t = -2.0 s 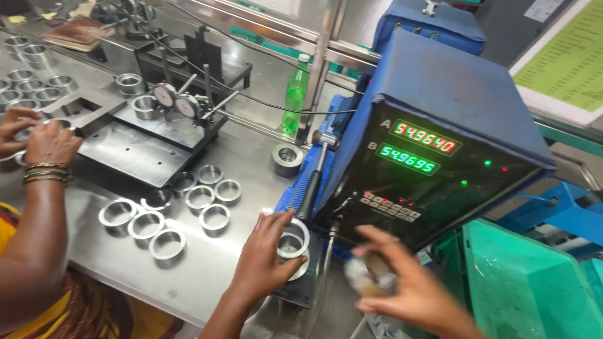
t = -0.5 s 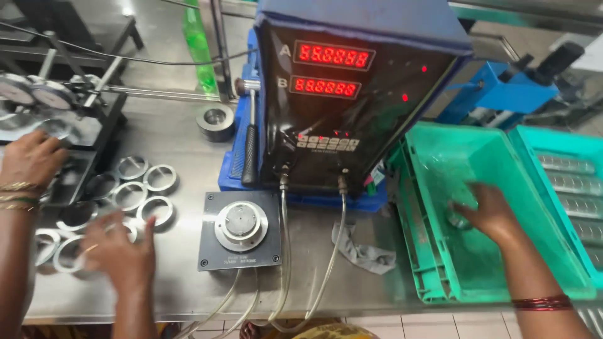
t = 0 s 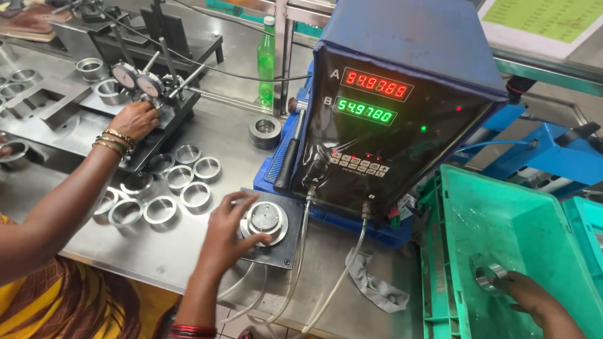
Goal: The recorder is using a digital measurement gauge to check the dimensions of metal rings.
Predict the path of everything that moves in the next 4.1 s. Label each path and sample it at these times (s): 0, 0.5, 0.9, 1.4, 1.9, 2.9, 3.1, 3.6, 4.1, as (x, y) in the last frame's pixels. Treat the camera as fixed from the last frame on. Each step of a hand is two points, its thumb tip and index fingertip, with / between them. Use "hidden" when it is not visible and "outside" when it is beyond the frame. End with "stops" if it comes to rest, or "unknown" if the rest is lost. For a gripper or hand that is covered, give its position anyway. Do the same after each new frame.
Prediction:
steel ring: (265, 218) (261, 216) (261, 214) (260, 216) (261, 215) (177, 211) (179, 232) (173, 226) (173, 226)
steel ring: (490, 277) (519, 262) (489, 249) (499, 253) (512, 265) (258, 210) (257, 209) (267, 225) (257, 217)
left hand: (270, 238)/(256, 195) (278, 234)/(245, 192) (270, 237)/(253, 189) (223, 208)/(217, 194) (253, 235)/(245, 195) (197, 220)/(163, 187) (197, 240)/(169, 210) (257, 236)/(247, 194) (160, 193)/(143, 176)
right hand: (494, 277)/(496, 280) (525, 267)/(512, 253) (489, 263)/(475, 247) (500, 254)/(490, 247) (515, 270)/(509, 263) (246, 231)/(239, 192) (243, 229)/(239, 190) (343, 302)/(344, 278) outside

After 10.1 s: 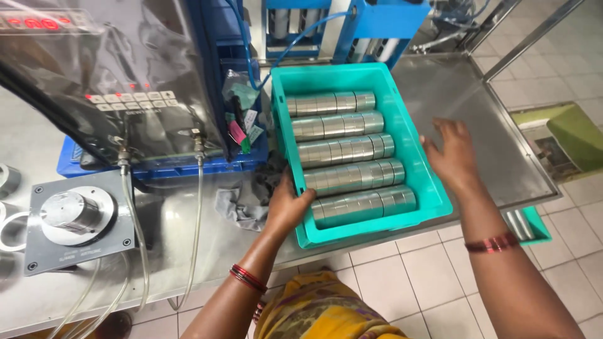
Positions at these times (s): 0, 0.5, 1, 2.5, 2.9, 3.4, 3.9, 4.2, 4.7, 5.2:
steel ring: hidden hidden hidden (17, 227) (17, 227) (17, 227) outside outside outside outside
steel ring: hidden hidden hidden hidden hidden (367, 108) (316, 132) (133, 180) (56, 206) (62, 221)
green crate of stacked rings: (353, 153) (329, 164) (268, 147) stops
left hand: (312, 191)/(292, 162) (289, 206)/(262, 189) (24, 252)/outside outside outside outside (46, 231)/outside (6, 216)/outside outside outside
right hand: (417, 143)/(424, 127) (354, 114)/(363, 117) unknown

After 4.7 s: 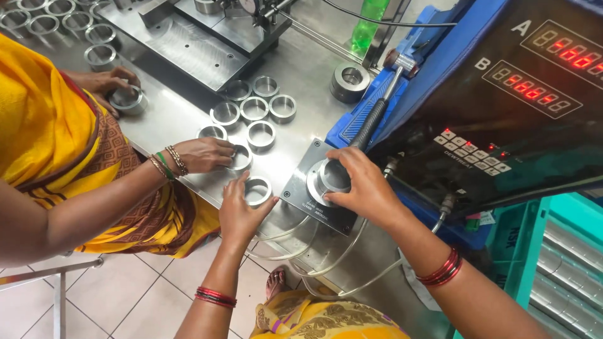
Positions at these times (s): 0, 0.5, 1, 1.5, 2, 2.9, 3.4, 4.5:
steel ring: (256, 191) (258, 178) (259, 162) (259, 162) (259, 162) (259, 162) (259, 162) hidden
steel ring: (335, 175) (326, 185) (326, 185) (336, 184) (321, 160) (244, 169) (241, 158) (241, 158)
steel ring: hidden hidden hidden outside (365, 182) (328, 186) (336, 185) (258, 173)
left hand: (278, 200)/(248, 172) (276, 180)/(262, 151) (304, 162)/(290, 148) (343, 216)/(344, 157) (337, 184)/(313, 133) (263, 180)/(242, 152) (364, 209)/(346, 161) (279, 181)/(249, 150)
right hand: (326, 198)/(329, 156) (494, 265)/(478, 241) (596, 258)/(600, 271) outside (359, 217)/(366, 165) (532, 247)/(528, 244) (576, 234)/(584, 251) (323, 193)/(327, 150)

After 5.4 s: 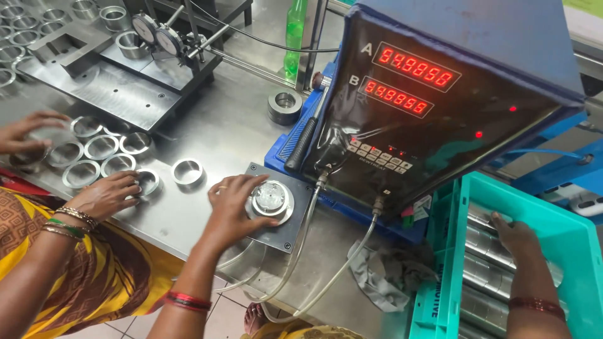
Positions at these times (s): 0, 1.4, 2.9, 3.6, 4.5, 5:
steel ring: (270, 198) (207, 201) (205, 172) stops
steel ring: hidden (258, 182) (276, 190) (275, 185) (277, 189) (267, 185)
left hand: (276, 223)/(263, 176) (222, 208)/(169, 171) (263, 183)/(268, 185) (263, 180)/(268, 182) (263, 183)/(265, 181) (260, 180)/(265, 177)
right hand: (494, 212)/(510, 226) (255, 205)/(249, 165) (267, 213)/(268, 163) (266, 209)/(274, 163) (272, 203)/(280, 168) (254, 205)/(268, 162)

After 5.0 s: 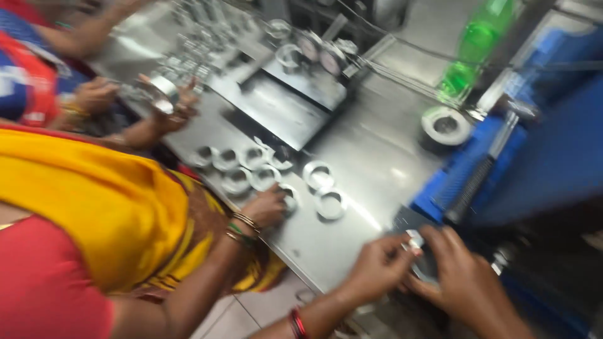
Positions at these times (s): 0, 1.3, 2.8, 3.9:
steel ring: (423, 256) (442, 236) (437, 258) (430, 255)
left hand: (418, 251)/(418, 242) (436, 260)/(427, 247) (418, 234)/(424, 244) (426, 245)/(422, 247)
right hand: (403, 277)/(425, 225) (447, 227)/(453, 221) (424, 285)/(436, 238) (416, 274)/(437, 230)

